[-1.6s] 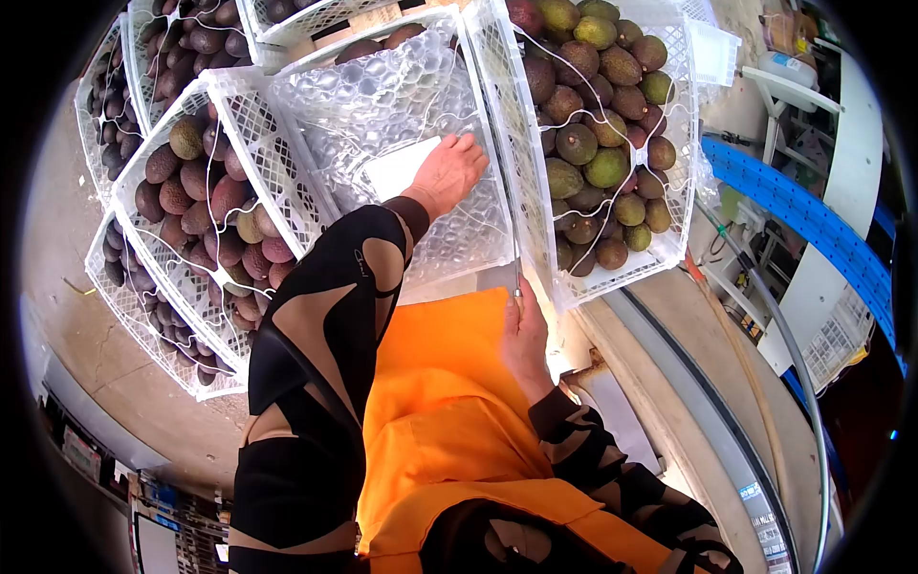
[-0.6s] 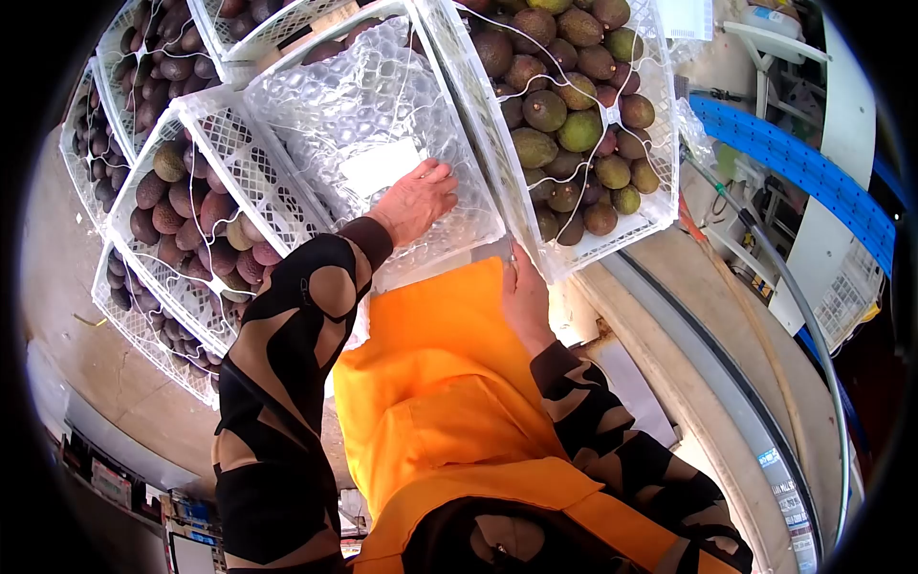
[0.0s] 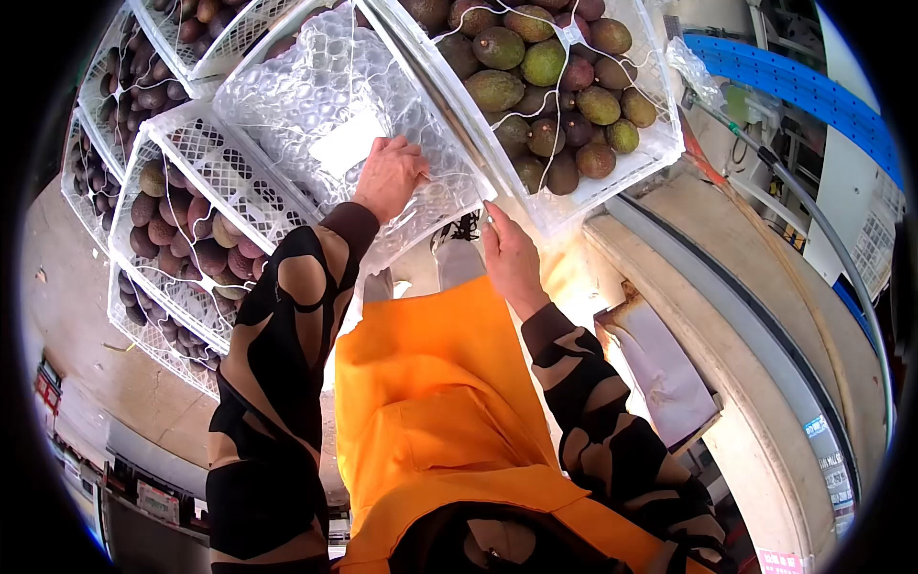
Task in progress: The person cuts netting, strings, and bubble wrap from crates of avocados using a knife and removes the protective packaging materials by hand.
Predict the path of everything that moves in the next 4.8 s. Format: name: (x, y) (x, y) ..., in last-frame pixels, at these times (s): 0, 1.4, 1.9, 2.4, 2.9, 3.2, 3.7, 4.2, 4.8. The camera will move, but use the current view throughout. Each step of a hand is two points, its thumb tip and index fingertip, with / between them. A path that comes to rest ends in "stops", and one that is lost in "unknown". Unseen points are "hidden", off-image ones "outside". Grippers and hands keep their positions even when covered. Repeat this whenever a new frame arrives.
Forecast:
knife with pale handle: (483, 204) (475, 247) (469, 237) (471, 294) (412, 276) (387, 284) (379, 288) (399, 278) (431, 264)
bubble wrap sheet with white label: (344, 141) (356, 135) (356, 135) (356, 135) (347, 133) (354, 137) (352, 136) (359, 143) (368, 145)
white elastic string net: (356, 143) (365, 144) (365, 145) (380, 148) (359, 145) (366, 147) (357, 141) (352, 144) (349, 137)
left hand: (424, 180)/(419, 179) (448, 205)/(465, 197) (454, 205)/(453, 203) (441, 193)/(459, 196) (383, 247)/(388, 240) (387, 236)/(392, 239) (380, 233)/(365, 219) (389, 250)/(391, 248) (369, 242)/(380, 237)
right hand: (489, 231)/(492, 210) (472, 273)/(470, 261) (466, 254)/(459, 254) (466, 312)/(463, 301) (411, 304)/(410, 295) (389, 300)/(384, 298) (386, 309)/(385, 294) (383, 318)/(384, 304) (443, 292)/(442, 277)

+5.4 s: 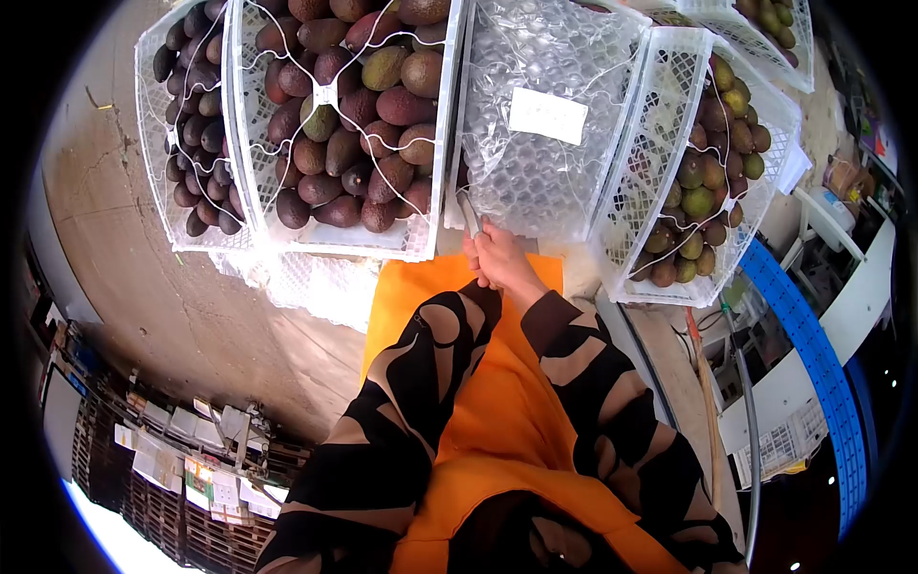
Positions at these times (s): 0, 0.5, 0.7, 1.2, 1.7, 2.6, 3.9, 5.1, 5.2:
knife with pale handle: (470, 218) (497, 213) (485, 176) (490, 176) (510, 93) (563, 9) (564, 129) (581, 229) (584, 231)
bubble wrap sheet with white label: (542, 122) (542, 113) (547, 108) (545, 105) (546, 87) (538, 87) (543, 101) (548, 108) (548, 109)
left hand: (476, 252)/(480, 254) (522, 231)/(523, 227) (529, 223)/(527, 215) (557, 253)/(553, 241) (504, 124)/(488, 118) (511, 98)/(484, 74) (517, 174)/(490, 176) (552, 118)/(552, 112) (554, 128)/(553, 123)
right hand: (476, 236)/(472, 234) (508, 229)/(506, 243) (502, 185)/(500, 201) (495, 189)/(498, 180) (526, 111)/(523, 110) (577, 21)/(574, 22) (564, 163)/(571, 158) (570, 255)/(567, 254) (571, 260)/(568, 258)

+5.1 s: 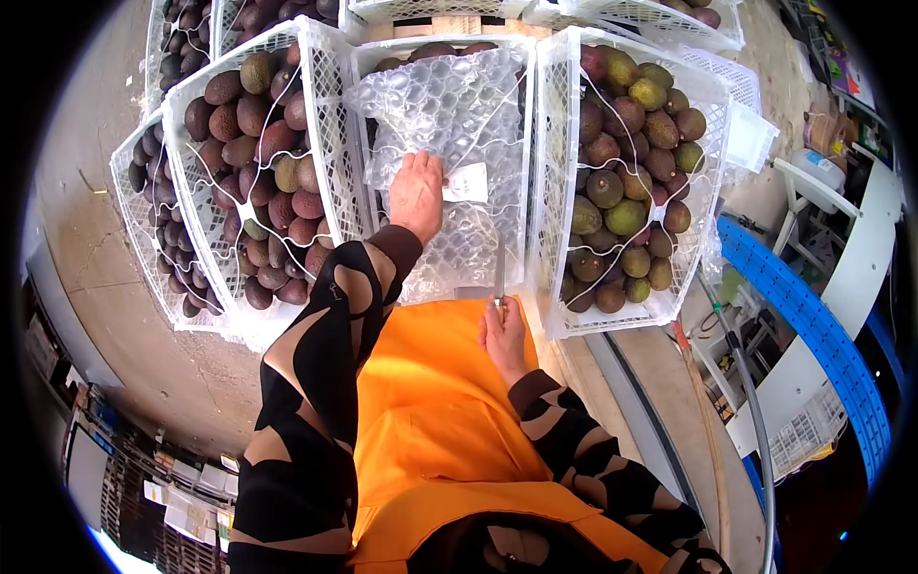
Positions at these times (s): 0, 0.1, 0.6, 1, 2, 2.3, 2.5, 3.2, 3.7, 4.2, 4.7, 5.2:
knife with pale handle: (499, 276) (501, 278) (491, 103) (411, 81) (423, 79) (394, 103) (397, 105) (399, 187) (535, 296) (536, 306) (545, 311) (540, 316)
bubble wrap sheet with white label: (448, 165) (445, 167) (451, 151) (430, 170) (441, 184) (436, 186) (434, 185) (423, 182) (436, 207) (447, 181) (445, 182) (448, 174)
white elastic string net: (459, 172) (459, 172) hidden hidden hidden (448, 169) (445, 161) (436, 179) stops
left hand: (437, 180)/(436, 175) (438, 191)/(434, 187) (457, 182)/(441, 170) (461, 191)/(455, 188) (432, 155)/(423, 169) (396, 184)/(404, 207) (404, 195)/(414, 215) (414, 260)/(419, 274) (433, 418)/(431, 422) (525, 201)/(513, 202) (524, 199)/(506, 193) (504, 184)/(497, 196)
right hand: (489, 305)/(490, 303) (489, 309)/(491, 306) (471, 151)/(497, 140) (435, 128)/(452, 98) (451, 116)/(450, 105) (435, 124)/(426, 112) (435, 127)/(423, 113) (420, 204)/(437, 200) (519, 303)/(524, 309) (522, 326)/(526, 331) (524, 335)/(522, 341) (520, 337)/(518, 345)

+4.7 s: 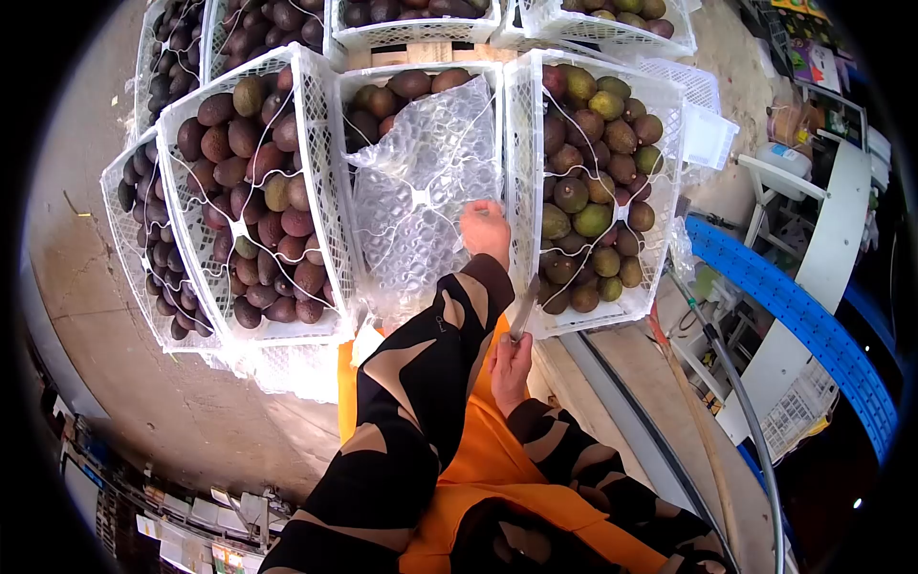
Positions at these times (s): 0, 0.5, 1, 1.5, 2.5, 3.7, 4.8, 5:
knife with pale handle: (524, 311) (519, 317) (477, 237) (497, 294) (501, 304) (386, 184) (424, 239) (415, 245)
bubble wrap sheet with white label: (423, 198) (426, 191) (415, 206) (418, 232) (432, 230) (406, 295) (416, 279) (407, 289)
white elastic string net: (420, 198) (420, 198) (420, 198) (420, 198) (420, 198) (384, 207) (350, 255) (339, 266)
left hand: (497, 210)/(480, 206) (478, 198)/(472, 209) (415, 246)/(419, 262) (454, 363)/(452, 347) (445, 279)/(442, 279) (433, 322)/(424, 305) (398, 250)/(389, 246) (391, 250)/(381, 251)
right hand: (505, 335)/(505, 341) (502, 339)/(501, 346) (472, 273)/(482, 266) (493, 331)/(502, 332) (493, 324)/(501, 314) (399, 204)/(403, 193) (424, 247)/(436, 236) (417, 255)/(427, 244)

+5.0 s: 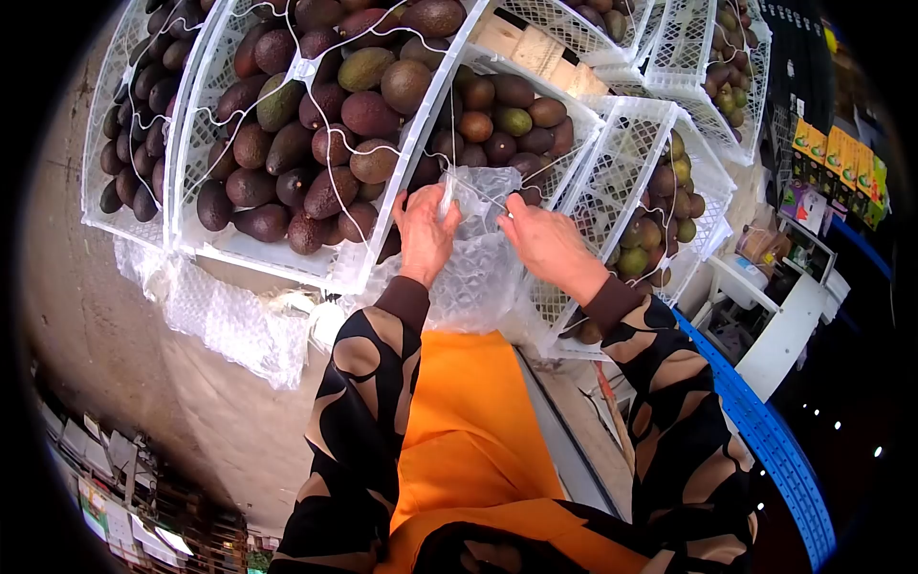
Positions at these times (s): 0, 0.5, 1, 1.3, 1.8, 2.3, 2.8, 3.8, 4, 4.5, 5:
knife with pale handle: (505, 210) (485, 208) (499, 190) (511, 266) (582, 190) (475, 174) (535, 106) (462, 112) (443, 132) (431, 152) (642, 230)
bubble wrap sheet with white label: (470, 255) (464, 256) (430, 279) (448, 271) (411, 391) (311, 347) (278, 326) (278, 326) (278, 326) (278, 326) hidden
white crate of avocados: (324, 112) (324, 112) (324, 112) (324, 112) (324, 112) (324, 112) (324, 112) (333, 79) (335, 86) (313, 79) (433, 171)
white elastic string net: (450, 184) (429, 196) (434, 209) (434, 209) (434, 209) (476, 184) (499, 120) (518, 123) (518, 123) (518, 123) hidden
left hand: (454, 205)/(442, 201) (457, 212)/(442, 208) (453, 333)/(443, 300) (414, 307)/(390, 291) (327, 438)/(323, 439) (383, 346)/(368, 331) (424, 272)/(419, 265) (173, 138)/(161, 104) (209, 65)/(192, 50) (224, 52)/(213, 43) (327, 75)/(289, 72)
right hand: (503, 222)/(517, 215) (491, 224)/(505, 218) (505, 223)/(524, 223) (501, 307)/(513, 309) (552, 226)/(565, 230) (466, 191)/(483, 192) (512, 132)/(518, 143) (394, 144)/(434, 163) (371, 142)/(418, 163) (415, 160)/(433, 163) (632, 260)/(645, 254)

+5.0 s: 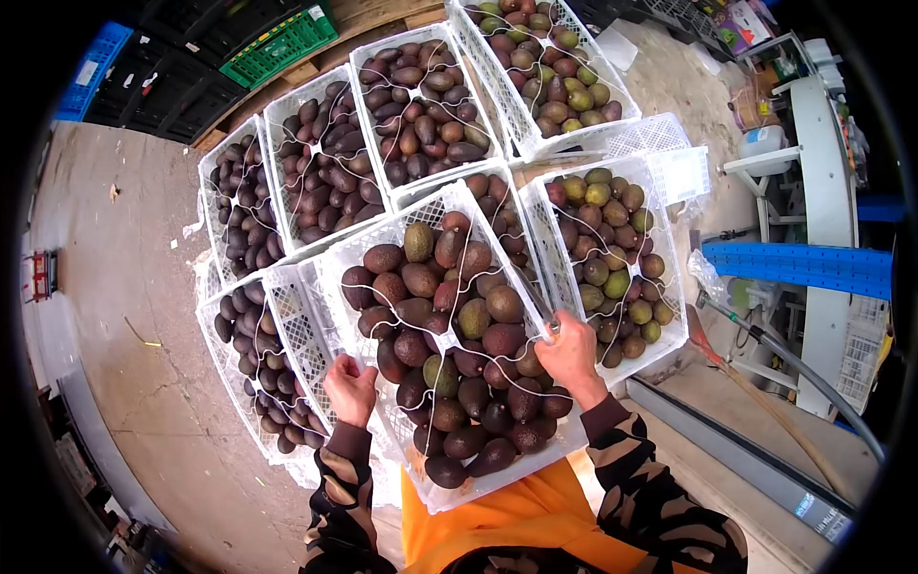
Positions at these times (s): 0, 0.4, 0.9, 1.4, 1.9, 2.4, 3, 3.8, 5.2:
knife with pale handle: (542, 316) (563, 296) (494, 321) (389, 304) (341, 257) (305, 271) (335, 262) (291, 302) (402, 297)
white crate of avocados: (452, 344) (492, 275) (514, 265) stops
bubble wrap sheet with white label: hidden (370, 324) (370, 324) (357, 313) (359, 316) (359, 325) (359, 328) (368, 341) (385, 347)
left hand: (367, 369)/(354, 377) (421, 291)/(409, 294) (404, 326)/(401, 324) (382, 257)/(362, 256) (377, 269)/(364, 275) (380, 284)/(370, 289) (370, 290)/(356, 282) (345, 311)/(341, 305) (385, 287)/(381, 285)
right hand: (546, 337)/(554, 325) (563, 301)/(571, 294) (481, 343)/(491, 355) (398, 332)/(403, 310) (356, 254)/(353, 245) (320, 266)/(316, 260) (350, 256)/(345, 250) (300, 298)/(301, 296) (398, 311)/(410, 291)

